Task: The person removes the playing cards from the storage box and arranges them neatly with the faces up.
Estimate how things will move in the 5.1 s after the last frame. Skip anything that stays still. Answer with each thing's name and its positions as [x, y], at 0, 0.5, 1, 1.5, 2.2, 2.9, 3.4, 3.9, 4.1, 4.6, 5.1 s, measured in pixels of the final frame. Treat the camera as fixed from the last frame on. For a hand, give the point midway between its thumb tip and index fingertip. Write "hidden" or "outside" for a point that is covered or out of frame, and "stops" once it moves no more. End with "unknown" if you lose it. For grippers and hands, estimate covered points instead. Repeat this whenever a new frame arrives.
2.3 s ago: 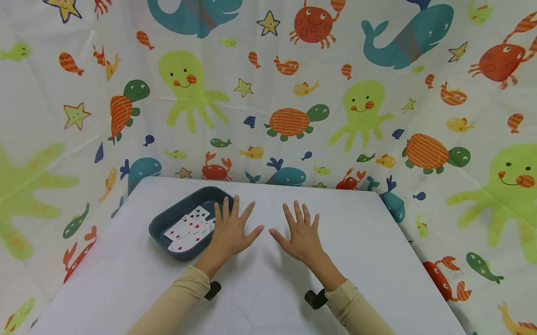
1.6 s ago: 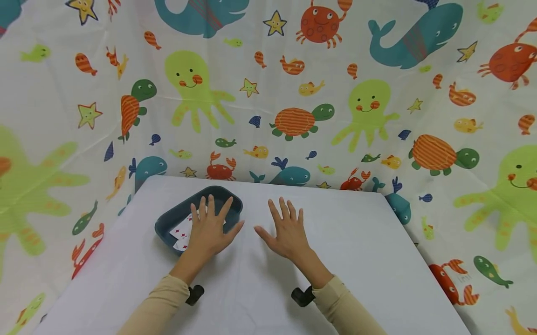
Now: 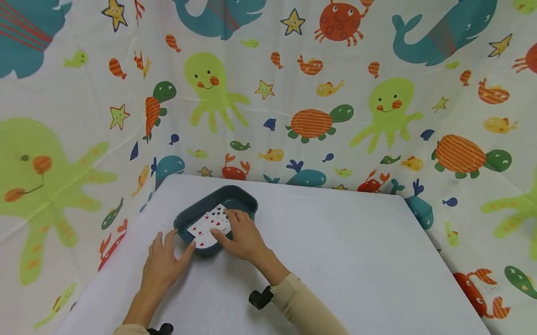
four of diamonds playing card: [199, 228] [199, 228] [198, 228] [197, 228] [197, 230] [194, 232] [194, 220] [196, 215] [202, 213] [237, 210] [267, 212]
right hand: [213, 221] [199, 223] [192, 224] [192, 225] [194, 228] [191, 230] [189, 219] [190, 215] [195, 211] [228, 210] [258, 212]

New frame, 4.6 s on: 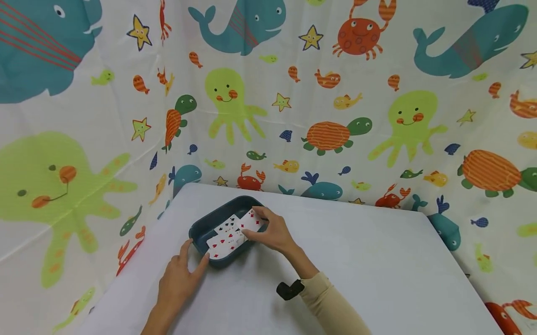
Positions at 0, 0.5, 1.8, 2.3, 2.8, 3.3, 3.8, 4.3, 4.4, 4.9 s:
four of diamonds playing card: [251, 221] [281, 224] [291, 234] [290, 232] [291, 232] stops
right hand: [242, 220] [272, 223] [282, 233] [280, 232] [280, 231] [280, 228] [276, 206] [251, 206] [245, 209] [222, 223]

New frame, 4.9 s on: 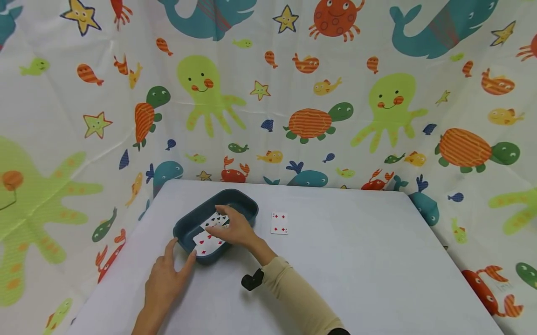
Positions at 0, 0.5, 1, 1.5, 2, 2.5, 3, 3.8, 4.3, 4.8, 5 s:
right hand: [206, 218] [201, 221] [197, 225] [198, 234] [197, 235] [196, 235] [196, 240] [193, 233] [191, 223] [194, 228] [194, 235]

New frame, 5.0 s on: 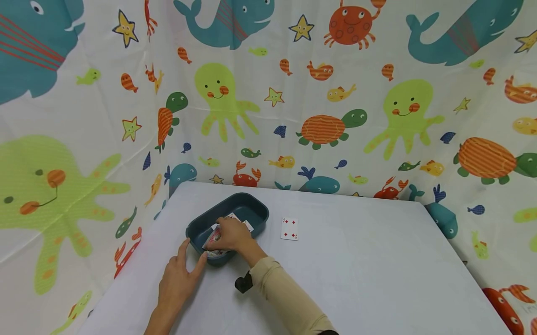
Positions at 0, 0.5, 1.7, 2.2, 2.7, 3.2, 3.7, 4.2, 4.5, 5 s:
king of diamonds playing card: [212, 237] [211, 239] [209, 240] [212, 241] [213, 233] [223, 228] [238, 228] [269, 226] [293, 226] [310, 229]
right hand: [206, 235] [208, 241] [202, 244] [206, 241] [205, 235] [212, 229] [226, 228] [257, 225] [282, 226] [300, 229]

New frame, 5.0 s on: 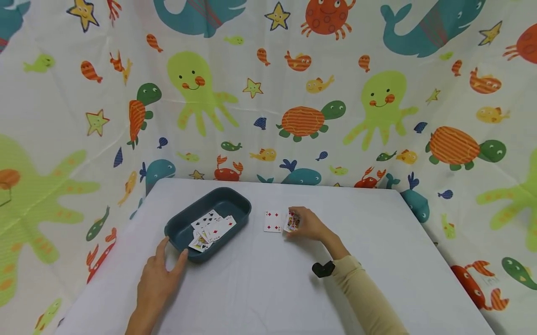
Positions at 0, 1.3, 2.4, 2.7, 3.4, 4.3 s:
low diamonds playing card: [222, 227] [222, 227] [222, 227] [222, 227] [222, 227] [207, 231]
right hand: [283, 223] [282, 225] [247, 210] [227, 214] [209, 221] [206, 230]

